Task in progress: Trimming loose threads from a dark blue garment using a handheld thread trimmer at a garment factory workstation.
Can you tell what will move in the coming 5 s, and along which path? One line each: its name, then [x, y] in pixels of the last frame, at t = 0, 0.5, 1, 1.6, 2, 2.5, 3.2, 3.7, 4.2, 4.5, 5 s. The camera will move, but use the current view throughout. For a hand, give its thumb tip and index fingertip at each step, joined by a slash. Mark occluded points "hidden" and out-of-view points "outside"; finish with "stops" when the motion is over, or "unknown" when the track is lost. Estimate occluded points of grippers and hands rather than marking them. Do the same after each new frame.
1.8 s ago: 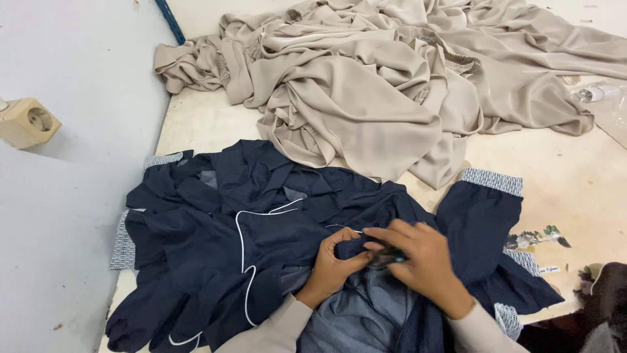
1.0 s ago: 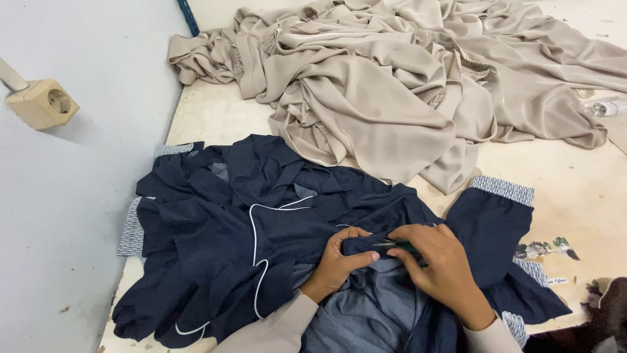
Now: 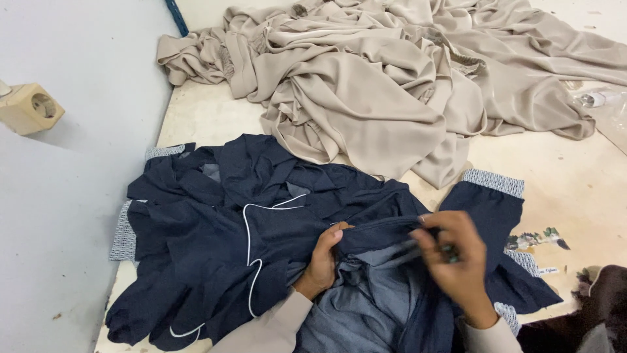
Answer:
dark blue shirt with gray-blue inside: [382, 286] [381, 288] [380, 289] [383, 284] [420, 309] [439, 338] [400, 314] [352, 308] [350, 322] [378, 267] [401, 296]
teal and black thread trimmer: [447, 251] [424, 255] [407, 254] [492, 268] [530, 285] [507, 331] [476, 292] outside [494, 254] [579, 175] [339, 251]
left hand: [342, 232]/[346, 241] [349, 233]/[342, 233] [341, 227]/[333, 232] [326, 208]/[312, 197] [429, 281]/[414, 266] [447, 293]/[434, 278] [381, 238]/[369, 208] [289, 175]/[260, 190] [129, 255]/[46, 204] [226, 178]/[212, 124] [339, 312]/[315, 265]
right hand: [417, 231]/[425, 226] [420, 243]/[407, 241] [415, 253]/[396, 240] [460, 261]/[463, 255] [492, 269]/[484, 267] [458, 296]/[457, 276] [454, 297]/[448, 284] outside [580, 257]/[578, 233] [569, 180]/[565, 156] [315, 262]/[318, 230]

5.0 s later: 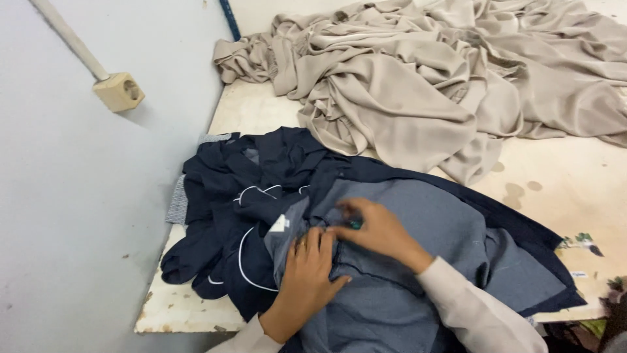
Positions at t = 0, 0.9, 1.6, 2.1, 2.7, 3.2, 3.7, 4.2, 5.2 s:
dark blue shirt with gray-blue inside: [407, 270] [386, 250] [402, 245] [389, 240] [382, 247] [384, 235] [387, 240] stops
teal and black thread trimmer: [353, 225] [413, 162] [386, 203] [381, 199] [359, 211] [401, 193] [380, 199] [376, 200] [370, 204]
left hand: [349, 280]/[330, 234] [328, 249]/[301, 191] [366, 231]/[349, 217] [346, 198]/[346, 205] [345, 198]/[344, 199] [362, 211]/[344, 183] [357, 211]/[327, 178] [352, 206]/[323, 172] [352, 208]/[328, 176]
right hand: [330, 230]/[336, 206] [391, 168]/[391, 159] [368, 199]/[365, 191] [363, 198]/[363, 189] [351, 209]/[364, 211] [382, 190]/[380, 188] [365, 209]/[367, 192] [364, 203]/[371, 194] [364, 204]/[371, 203]

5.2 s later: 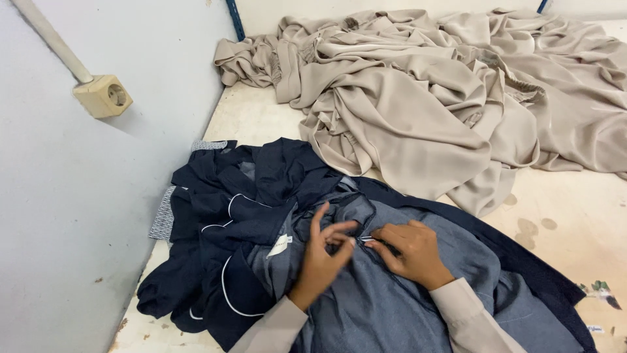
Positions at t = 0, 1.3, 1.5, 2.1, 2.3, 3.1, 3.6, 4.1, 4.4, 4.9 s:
dark blue shirt with gray-blue inside: [390, 284] [369, 305] [304, 268] [309, 275] [310, 277] [309, 282] stops
teal and black thread trimmer: [374, 241] outside [512, 234] [414, 319] [423, 320] [433, 339] [419, 331] [427, 342] [422, 338] [418, 336]
left hand: [353, 243]/[329, 204] [179, 180]/[175, 187] [119, 125]/[118, 102] outside outside outside/[373, 334] outside/[374, 334] outside/[367, 340] outside/[365, 342] outside/[370, 330]
right hand: [367, 241]/[375, 240] [572, 224]/[588, 245] [480, 223]/[484, 201] [390, 312]/[414, 335] [392, 320]/[413, 339] [414, 345]/[423, 327] [414, 332]/[424, 328] [412, 334]/[423, 331] [409, 333]/[420, 330] [412, 338]/[419, 331]

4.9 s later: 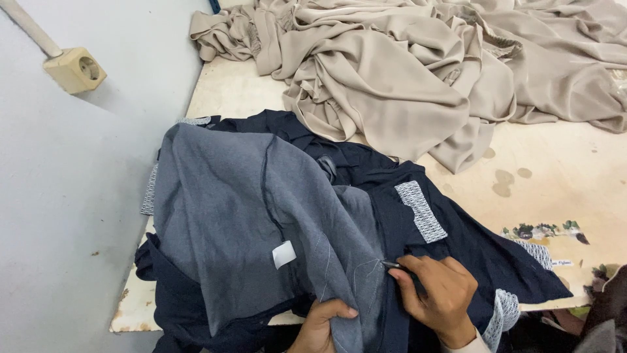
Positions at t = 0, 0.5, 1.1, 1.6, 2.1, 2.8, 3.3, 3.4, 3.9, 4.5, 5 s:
dark blue shirt with gray-blue inside: [304, 237] [302, 238] [298, 238] [294, 237] [293, 237] [316, 217] [312, 223] [311, 225] [309, 227] stops
teal and black thread trimmer: [400, 268] [381, 261] [359, 257] [343, 255] [353, 254] [524, 140] [389, 279] [370, 293] [388, 295] [370, 286] [360, 290]
left hand: [353, 311]/[359, 275] [354, 318]/[355, 306] [279, 267]/[292, 254] [303, 278]/[300, 267] [309, 282]/[294, 268] [276, 212]/[278, 197] [337, 280]/[328, 252] [339, 282]/[332, 263] [327, 269]/[320, 236] [334, 279]/[329, 246] [312, 260]/[303, 234]
right hand: [394, 269]/[400, 264] [364, 261]/[374, 242] [343, 267]/[349, 241] [329, 258]/[336, 244] [341, 254]/[346, 240] [513, 143]/[520, 130] [366, 274]/[366, 266] [356, 287]/[348, 277] [369, 305]/[373, 286] [350, 288]/[365, 279] [360, 284]/[360, 271]

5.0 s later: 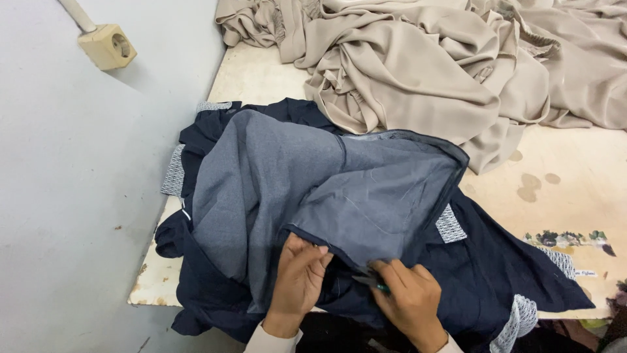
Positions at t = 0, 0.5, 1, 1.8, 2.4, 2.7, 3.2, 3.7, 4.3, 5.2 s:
teal and black thread trimmer: [373, 282] [378, 301] [378, 294] [407, 298] [399, 305] [411, 286] [395, 289] [394, 290] [399, 294] [405, 300]
left hand: [328, 249]/[320, 222] [354, 263]/[290, 211] [358, 272]/[294, 222] [373, 289]/[304, 225] [363, 275]/[288, 227] [354, 268]/[282, 220] [363, 277]/[277, 232] [363, 278]/[275, 242] [365, 285]/[278, 248] [347, 259]/[277, 222]
right hand: [374, 276]/[374, 264] [393, 283]/[380, 278] [378, 274]/[369, 270] [384, 291]/[381, 283] [385, 299]/[378, 300] [392, 290]/[399, 272] [380, 289]/[387, 273] [379, 292]/[388, 282] [382, 288]/[389, 283] [374, 289]/[390, 281]

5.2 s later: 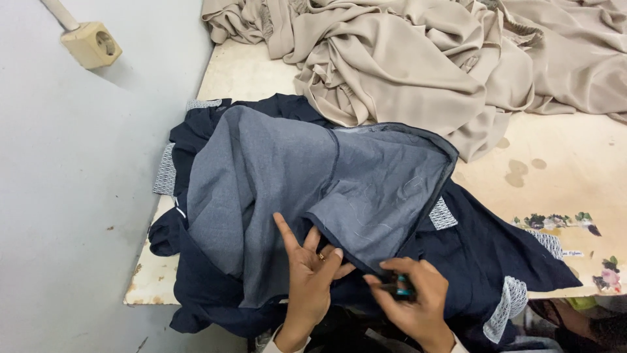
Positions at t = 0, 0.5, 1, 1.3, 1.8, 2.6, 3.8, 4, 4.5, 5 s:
teal and black thread trimmer: [398, 286] [374, 303] [384, 273] [394, 278] [418, 273] [467, 286] [380, 275] [379, 276] [377, 277] [388, 279]
left hand: [339, 249]/[270, 216] [362, 264]/[283, 211] [362, 265]/[289, 212] [361, 265]/[286, 211] [369, 268]/[291, 217] [317, 240]/[304, 222] [345, 270]/[294, 215] [344, 270]/[293, 215] [345, 273]/[293, 216] [336, 264]/[318, 231]
right hand: [367, 277]/[382, 268] [378, 275]/[375, 272] [376, 273]/[383, 269] [377, 273]/[381, 272] [419, 269]/[417, 253] [444, 289]/[445, 275] [362, 275]/[367, 266] [358, 275]/[365, 267] [358, 275]/[363, 271] [360, 272]/[359, 264]

